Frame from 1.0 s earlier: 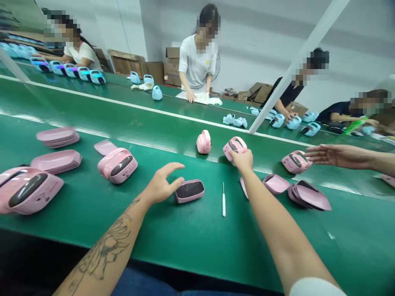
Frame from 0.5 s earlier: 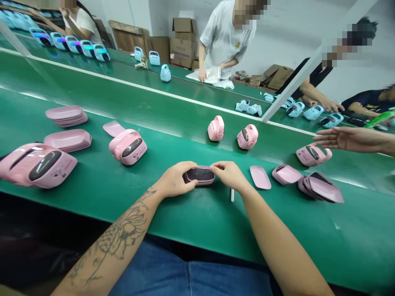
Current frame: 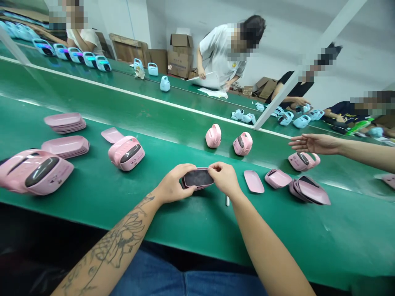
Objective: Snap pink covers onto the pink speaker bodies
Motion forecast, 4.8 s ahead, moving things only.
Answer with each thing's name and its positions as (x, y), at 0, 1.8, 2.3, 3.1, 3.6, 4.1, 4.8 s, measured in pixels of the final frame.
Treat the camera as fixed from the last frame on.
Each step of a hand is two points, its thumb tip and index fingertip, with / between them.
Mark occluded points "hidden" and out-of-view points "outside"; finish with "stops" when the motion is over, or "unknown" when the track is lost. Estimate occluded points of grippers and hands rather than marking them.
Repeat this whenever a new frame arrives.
pink speaker body with handle: (214, 136) (214, 136) (204, 170) (170, 286) outside outside outside
pink printed cover with black lining: (198, 177) (238, 165) (272, 158) (217, 276) (190, 295) outside outside
left hand: (192, 186)/(198, 170) (218, 167)/(213, 151) unknown
right hand: (207, 168)/(208, 171) (256, 158)/(226, 155) (288, 160)/(260, 149) (253, 280)/(205, 235) outside/(192, 257) outside/(188, 266) outside/(188, 272)

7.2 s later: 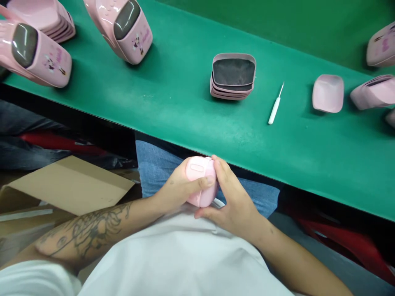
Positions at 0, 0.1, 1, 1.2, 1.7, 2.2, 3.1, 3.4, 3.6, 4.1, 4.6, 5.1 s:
pink speaker body with handle: (199, 179) (197, 181) (192, 185) (190, 182) (186, 183) (186, 183) (223, 165) (223, 167) (220, 169) (208, 192) (208, 199) (209, 197)
pink printed cover with black lining: (209, 185) (207, 187) (201, 191) (201, 182) (193, 179) (192, 179) (219, 185) (220, 186) (213, 187) (195, 201) (195, 206) (198, 202)
left hand: (215, 177)/(211, 163) (216, 185)/(206, 160) (205, 182)/(199, 161) (191, 160)/(202, 160) (185, 154)/(203, 165) (181, 154)/(201, 161) (212, 174)/(209, 137) (214, 179)/(208, 139) (216, 181)/(209, 140) (203, 206)/(207, 171) (203, 212)/(212, 181) (211, 211)/(216, 182)
right hand: (193, 221)/(218, 162) (191, 221)/(216, 169) (189, 224)/(212, 175) (193, 218)/(211, 170) (188, 213)/(189, 186) (193, 216)/(196, 188) (247, 182)/(241, 148) (244, 177)/(235, 147) (233, 182)/(226, 153) (210, 207)/(214, 178) (205, 213)/(220, 199) (205, 208)/(220, 197)

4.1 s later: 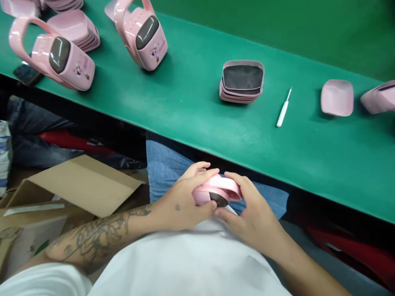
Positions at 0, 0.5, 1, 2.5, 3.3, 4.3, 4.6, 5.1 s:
pink speaker body with handle: (216, 190) (215, 197) (216, 196) (236, 197) (242, 204) (253, 210) stops
pink printed cover with black lining: (203, 198) (203, 204) (205, 201) (226, 204) (233, 210) (244, 216) stops
left hand: (211, 203)/(215, 170) (211, 210)/(219, 180) (219, 209)/(223, 181) (235, 208)/(237, 184) (235, 218)/(244, 185) (250, 219)/(255, 193) (250, 224)/(254, 195) (248, 227)/(254, 197)
right hand: (217, 204)/(222, 177) (212, 212)/(227, 199) (212, 207)/(227, 197) (233, 209)/(253, 218) (239, 218)/(256, 214) (247, 220)/(253, 201) (248, 222)/(252, 202) (247, 219)/(254, 199)

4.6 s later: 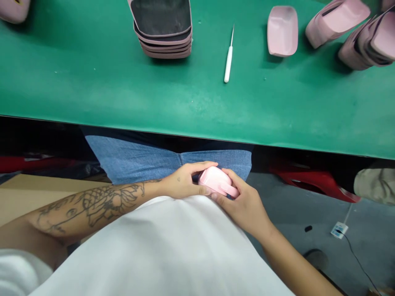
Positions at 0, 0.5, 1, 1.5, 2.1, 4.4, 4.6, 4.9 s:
pink speaker body with handle: (217, 182) (216, 181) (215, 179) (217, 184) (226, 185) (213, 176) (198, 175) (183, 165)
pink printed cover with black lining: (209, 190) (209, 190) (205, 185) (206, 189) (215, 189) hidden hidden (165, 176)
left hand: (213, 194)/(218, 164) (213, 196)/(218, 166) (210, 200)/(216, 156) (216, 203)/(220, 166) (224, 202)/(231, 166) (211, 163)/(212, 161) (197, 151)/(203, 163) (153, 124)/(176, 137)
right hand: (212, 192)/(217, 172) (212, 189)/(219, 168) (213, 190)/(221, 167) (210, 196)/(221, 174) (220, 194)/(230, 175) unknown

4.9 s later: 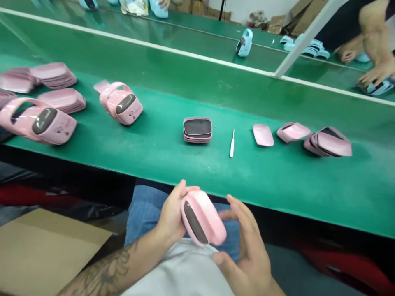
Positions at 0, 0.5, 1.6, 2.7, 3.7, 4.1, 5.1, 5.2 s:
pink speaker body with handle: (203, 218) (198, 183) (198, 183) (190, 183) (180, 171) (178, 165) (174, 152) (174, 151)
pink printed cover with black lining: (188, 226) (194, 196) (196, 199) (189, 198) (170, 178) (173, 174) (180, 160) (180, 158)
left hand: (187, 182)/(200, 192) (178, 185)/(191, 170) (193, 205)/(178, 170) (194, 204)/(176, 168) (173, 184)/(176, 157) (165, 150)/(184, 145) (160, 147)/(169, 142) (162, 145)/(170, 140)
right hand: (211, 250)/(227, 201) (201, 204)/(205, 172) (218, 188)/(204, 166) (207, 190)/(203, 174) (182, 181)/(182, 165) (179, 155)/(180, 147) (170, 173)/(179, 150) (169, 174)/(179, 146)

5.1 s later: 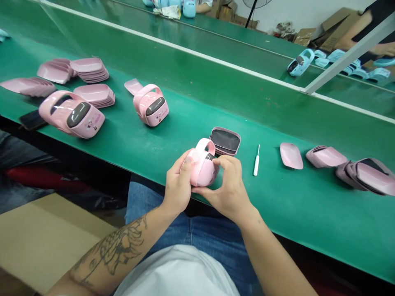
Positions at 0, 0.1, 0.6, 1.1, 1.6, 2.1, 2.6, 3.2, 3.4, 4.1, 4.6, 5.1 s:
pink speaker body with handle: (202, 164) (202, 162) (203, 165) (201, 167) (197, 169) (198, 170) (199, 170) (196, 171) (196, 172) (197, 170) (196, 169) (195, 173)
left hand: (190, 157)/(196, 150) (191, 155)/(197, 149) (195, 154)/(203, 153) (203, 160)/(198, 144) (202, 145)/(204, 154) (204, 145)/(206, 150) (203, 159)/(205, 149) (205, 180)/(202, 150) (207, 181)/(201, 150) (209, 171)/(203, 149) (209, 166)/(203, 149) (210, 180)/(199, 151)
right hand: (194, 185)/(212, 163) (193, 186)/(212, 159) (192, 188)/(211, 165) (201, 172)/(208, 151) (195, 196)/(209, 145) (197, 197)/(211, 148) (198, 200)/(212, 147) (197, 196)/(206, 149) (198, 195)/(205, 150) (198, 202)/(206, 147) (196, 201)/(203, 146) (190, 205)/(208, 152)

